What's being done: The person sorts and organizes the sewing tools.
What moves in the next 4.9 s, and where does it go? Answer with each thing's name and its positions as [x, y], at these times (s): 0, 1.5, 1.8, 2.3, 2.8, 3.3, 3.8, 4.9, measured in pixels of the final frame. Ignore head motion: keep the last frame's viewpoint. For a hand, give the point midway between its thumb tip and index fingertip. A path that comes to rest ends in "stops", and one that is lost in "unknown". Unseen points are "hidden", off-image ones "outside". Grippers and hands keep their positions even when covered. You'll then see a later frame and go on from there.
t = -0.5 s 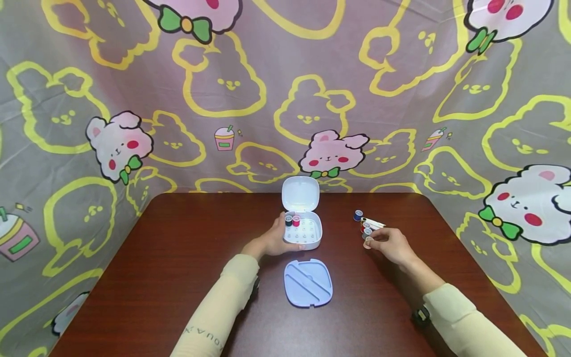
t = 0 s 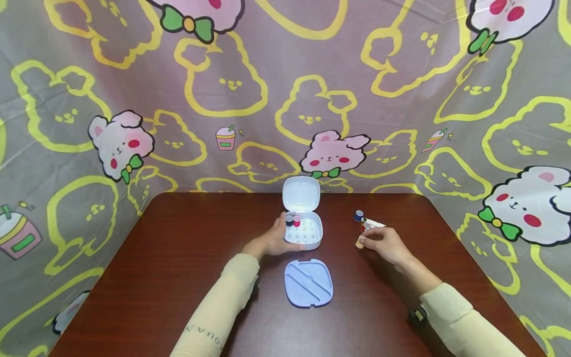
pale yellow thread spool: [360, 242] [337, 226] [333, 224] [328, 220] [323, 216] [319, 214] [315, 215] [308, 218]
right hand: [360, 240] [338, 223] [334, 220] [327, 217] [322, 213] [317, 211] [313, 212] [306, 216]

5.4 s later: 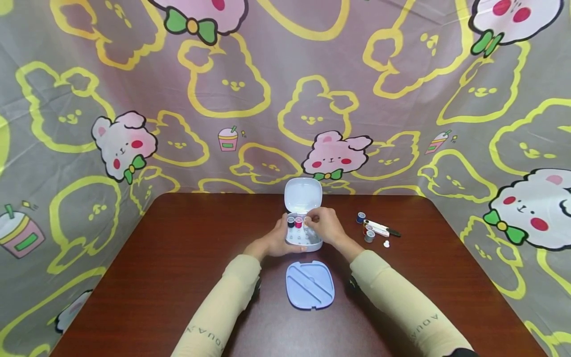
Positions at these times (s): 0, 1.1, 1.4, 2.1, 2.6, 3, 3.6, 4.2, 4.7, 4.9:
right hand: [306, 220] [304, 220] [304, 220] [304, 221] [304, 221] [308, 222] [313, 228] [317, 231] [323, 232] [328, 231]

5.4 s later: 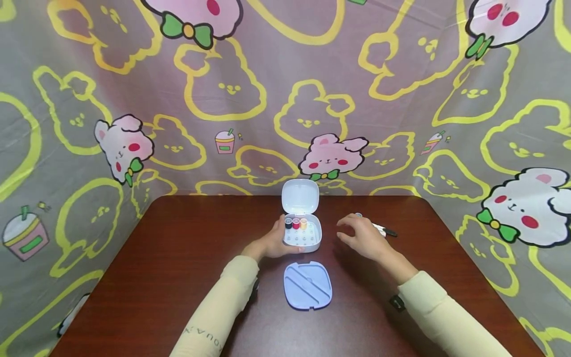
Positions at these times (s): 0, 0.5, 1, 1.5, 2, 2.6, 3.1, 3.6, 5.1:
gray thread spool: [366, 235] [366, 235] [366, 235] [366, 236] [366, 236] [365, 237] [360, 238] [352, 237] [332, 226]
right hand: [336, 230] [347, 230] [363, 231] [369, 230] [369, 232] [367, 234] [360, 235] [353, 233] [331, 224]

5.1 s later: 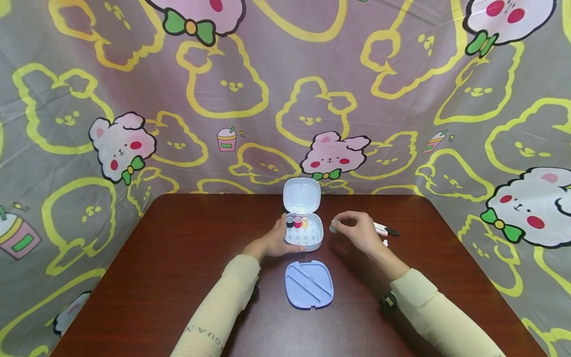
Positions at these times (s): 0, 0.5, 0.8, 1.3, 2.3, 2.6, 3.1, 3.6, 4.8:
gray thread spool: [334, 225] [327, 222] [322, 221] [314, 219] [297, 222] [294, 223] [292, 225] stops
right hand: [333, 223] [325, 219] [320, 217] [312, 215] [297, 220] [293, 222] [291, 225] stops

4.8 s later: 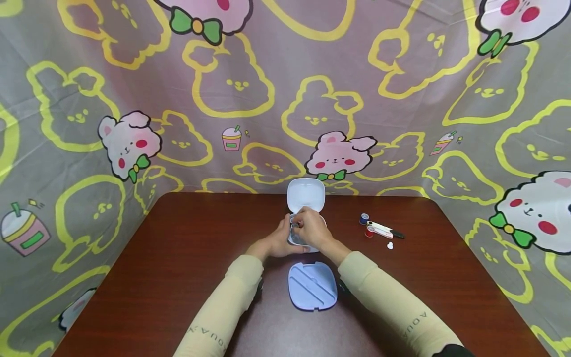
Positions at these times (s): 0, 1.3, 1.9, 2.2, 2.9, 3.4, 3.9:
right hand: [292, 227] [303, 226] [312, 227] [317, 228] [334, 231] [349, 233] [367, 234]

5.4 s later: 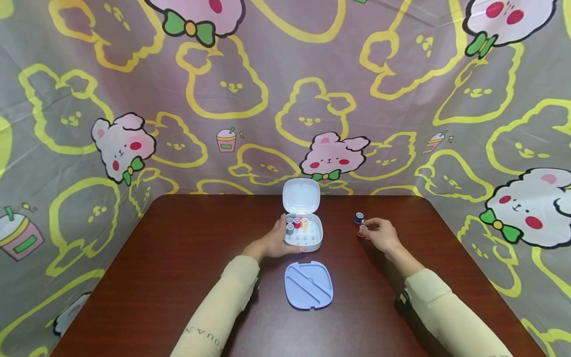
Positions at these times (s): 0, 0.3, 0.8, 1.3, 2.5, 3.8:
red thread spool: [362, 231] [358, 231] [349, 230] [341, 225] [323, 224] [310, 224]
right hand: [361, 228] [358, 229] [349, 226] [342, 222] [322, 221] [310, 221]

